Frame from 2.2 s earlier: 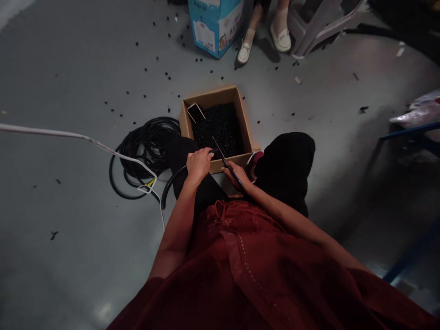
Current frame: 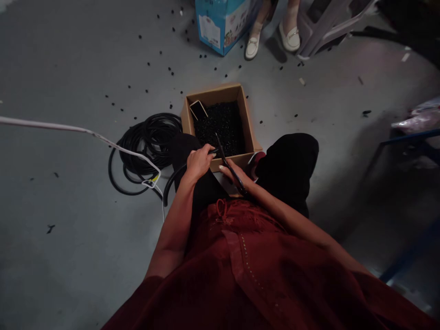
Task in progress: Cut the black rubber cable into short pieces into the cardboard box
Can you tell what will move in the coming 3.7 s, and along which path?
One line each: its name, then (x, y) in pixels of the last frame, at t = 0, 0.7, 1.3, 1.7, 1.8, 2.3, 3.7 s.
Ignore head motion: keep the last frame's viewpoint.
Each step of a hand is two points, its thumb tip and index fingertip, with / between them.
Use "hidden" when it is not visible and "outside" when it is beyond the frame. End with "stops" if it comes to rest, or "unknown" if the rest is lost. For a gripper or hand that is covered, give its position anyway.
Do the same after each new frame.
left hand: (212, 154)/(214, 150) (214, 152)/(213, 150) (207, 153)/(210, 147) (208, 152)/(205, 147) (208, 152)/(205, 148) (209, 153)/(206, 149) (211, 155)/(210, 152)
right hand: (219, 168)/(219, 164) (222, 167)/(223, 169) (225, 169)/(226, 171) (220, 173)/(221, 172) (219, 173)/(220, 172) (217, 171)/(219, 170) (221, 170)/(223, 170)

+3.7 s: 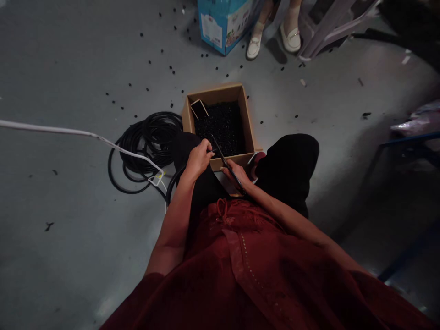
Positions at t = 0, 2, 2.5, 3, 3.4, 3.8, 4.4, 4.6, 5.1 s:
black scissors: (225, 162) (240, 160) (238, 163) (241, 164) (243, 165) (242, 164) (230, 154) (230, 157) (238, 171)
black rubber cable: (210, 151) (218, 170) (218, 172) (220, 173) (225, 175) (219, 172) (213, 170) stops
open brown cardboard box: (219, 126) (219, 126) (219, 126) (219, 126) (219, 126) (219, 126) (219, 118) (219, 118) (230, 134)
right hand: (221, 170)/(224, 170) (230, 166)/(234, 159) (229, 167)/(233, 161) (231, 169)/(234, 162) (232, 171)/(236, 164) (234, 167)/(237, 167) (231, 157)/(233, 154) (231, 162)/(233, 158) (238, 172)/(238, 171)

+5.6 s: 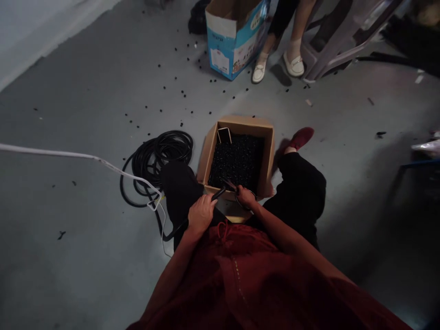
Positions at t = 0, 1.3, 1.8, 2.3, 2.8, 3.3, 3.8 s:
black scissors: (236, 192) hidden (246, 183) (245, 185) (247, 188) (251, 200) (249, 200)
black rubber cable: (217, 195) (223, 197) (224, 197) (180, 174) (221, 176) (233, 185) (234, 190)
left hand: (215, 200)/(213, 197) (222, 203)/(220, 198) (223, 202)/(222, 198) (184, 176)/(183, 174) (220, 181)/(222, 176) (232, 188)/(233, 183) (236, 191)/(237, 186)

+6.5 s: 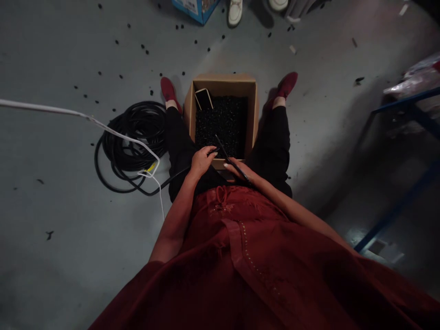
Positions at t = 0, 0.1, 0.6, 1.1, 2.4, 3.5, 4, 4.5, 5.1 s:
black scissors: (229, 159) (229, 160) (233, 156) (239, 154) (233, 158) (232, 158) (235, 159) (233, 159) (231, 159)
left hand: (214, 153)/(217, 148) (214, 154)/(217, 149) (211, 156)/(211, 153) (208, 152)/(207, 148) stops
right hand: (224, 165)/(223, 162) (224, 165)/(223, 163) (228, 162)/(228, 162) (232, 154)/(231, 158) (226, 163)/(227, 164) (228, 163)/(230, 164) (230, 160)/(229, 165) unknown

